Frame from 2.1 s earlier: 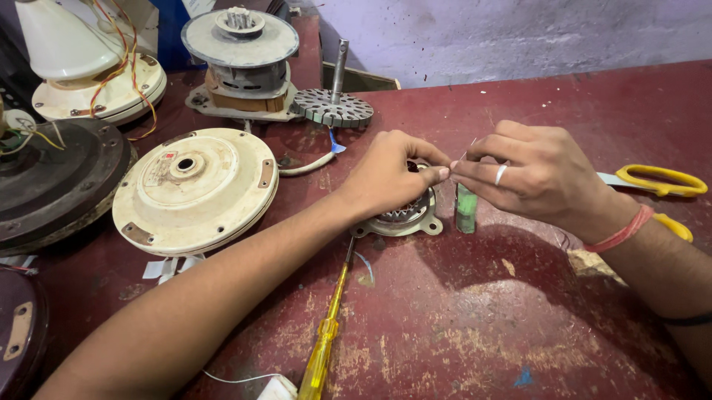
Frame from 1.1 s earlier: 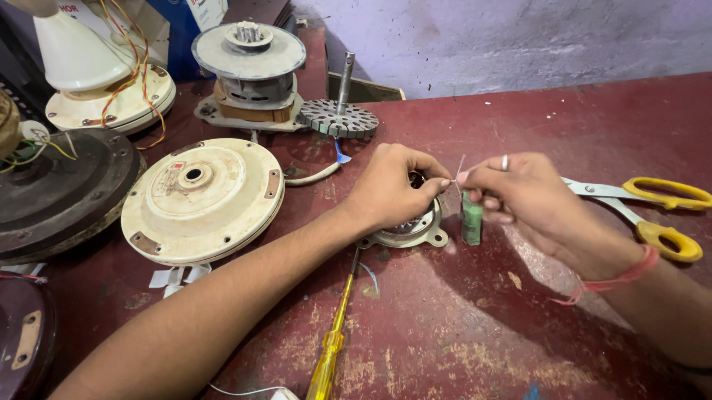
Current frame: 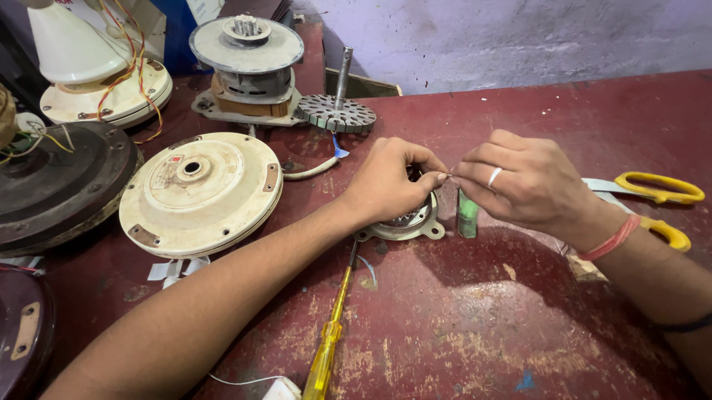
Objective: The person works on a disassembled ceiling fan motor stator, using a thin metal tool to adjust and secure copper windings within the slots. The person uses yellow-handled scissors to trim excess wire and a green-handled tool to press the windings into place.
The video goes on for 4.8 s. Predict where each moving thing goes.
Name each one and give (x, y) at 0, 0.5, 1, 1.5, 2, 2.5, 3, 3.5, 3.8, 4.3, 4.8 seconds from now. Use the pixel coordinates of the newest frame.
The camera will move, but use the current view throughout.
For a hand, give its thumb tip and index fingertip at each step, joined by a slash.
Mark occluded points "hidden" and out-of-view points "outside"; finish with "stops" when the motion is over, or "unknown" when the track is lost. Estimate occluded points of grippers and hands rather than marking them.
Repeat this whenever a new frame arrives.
thin white-sleeved stator lead wire: (451, 176) (449, 175) (441, 163) (439, 169) (443, 170) (446, 172) (447, 170) (448, 174) (450, 172) (451, 173) (446, 175)
left hand: (439, 176)/(442, 172) (439, 176)/(442, 172) (432, 167)/(436, 159) (426, 171)/(432, 169) (434, 174)/(435, 174) stops
right hand: (458, 185)/(462, 175) (457, 181)/(455, 174) (476, 195)/(477, 196) (448, 184)/(446, 165) (454, 168)/(450, 174) (477, 146)/(475, 145) (464, 175)/(463, 167) (460, 171)/(459, 178) (463, 172)/(463, 175) (455, 183)/(456, 172) (453, 174)/(460, 173)

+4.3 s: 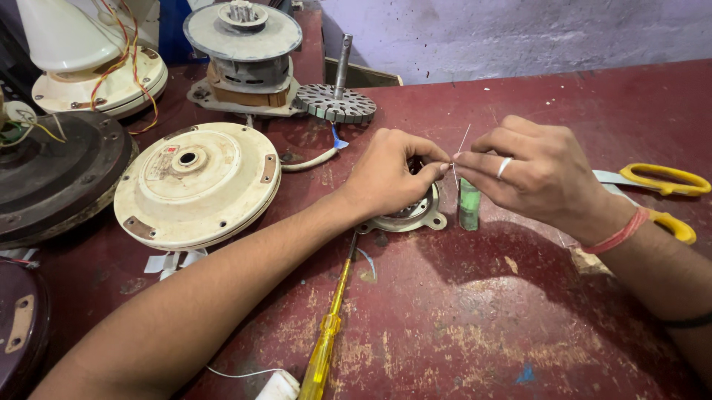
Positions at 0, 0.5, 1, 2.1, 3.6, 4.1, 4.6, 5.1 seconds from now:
right hand: (457, 174)/(459, 163) (455, 165)/(463, 164) (467, 165)/(465, 151) (460, 176)/(466, 171) (473, 160)/(472, 154) (459, 177)/(460, 165) (461, 166)/(462, 177) (467, 172)/(466, 162)

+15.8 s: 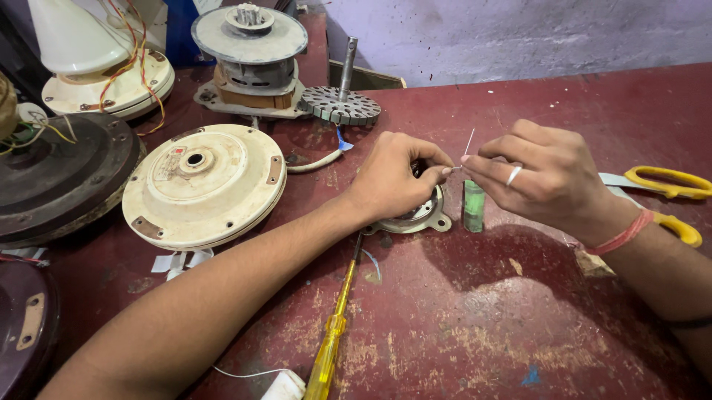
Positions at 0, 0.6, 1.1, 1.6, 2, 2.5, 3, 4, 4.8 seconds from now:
thin white-sleeved stator lead wire: (461, 167) (457, 168) (455, 168) (457, 167) (458, 167) (455, 170) (449, 155) (451, 162) (451, 165)
left hand: (445, 168)/(448, 165) (444, 168)/(449, 165) (442, 169)/(448, 166) (444, 168)/(449, 165) (445, 168)/(448, 165) (444, 168)/(450, 167) (434, 156)/(440, 153) (439, 164)/(443, 161) (440, 166)/(446, 164)
right hand: (469, 172)/(471, 166) (464, 175)/(466, 166) (466, 165)/(463, 172) (466, 174)/(465, 167) (464, 176)/(468, 165) (466, 170)/(467, 175) (462, 159)/(472, 152) (471, 166)/(472, 168) (462, 164)/(458, 165)

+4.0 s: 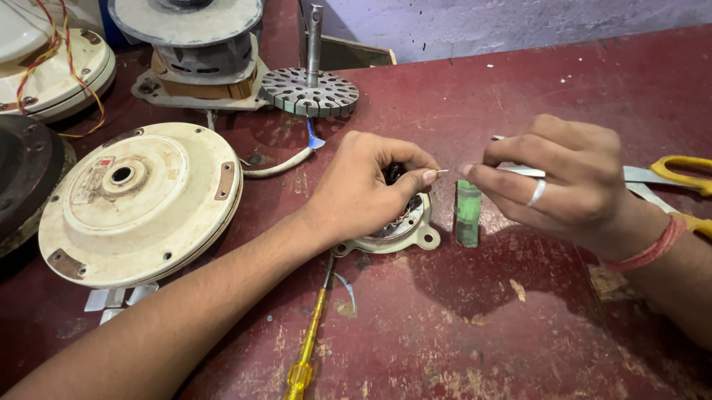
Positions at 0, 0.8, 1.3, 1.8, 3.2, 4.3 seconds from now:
right hand: (469, 175)/(470, 177) (458, 172)/(453, 174) (450, 179)/(456, 170) (468, 161)/(468, 163) (468, 164)/(468, 163) (461, 173)/(469, 170)

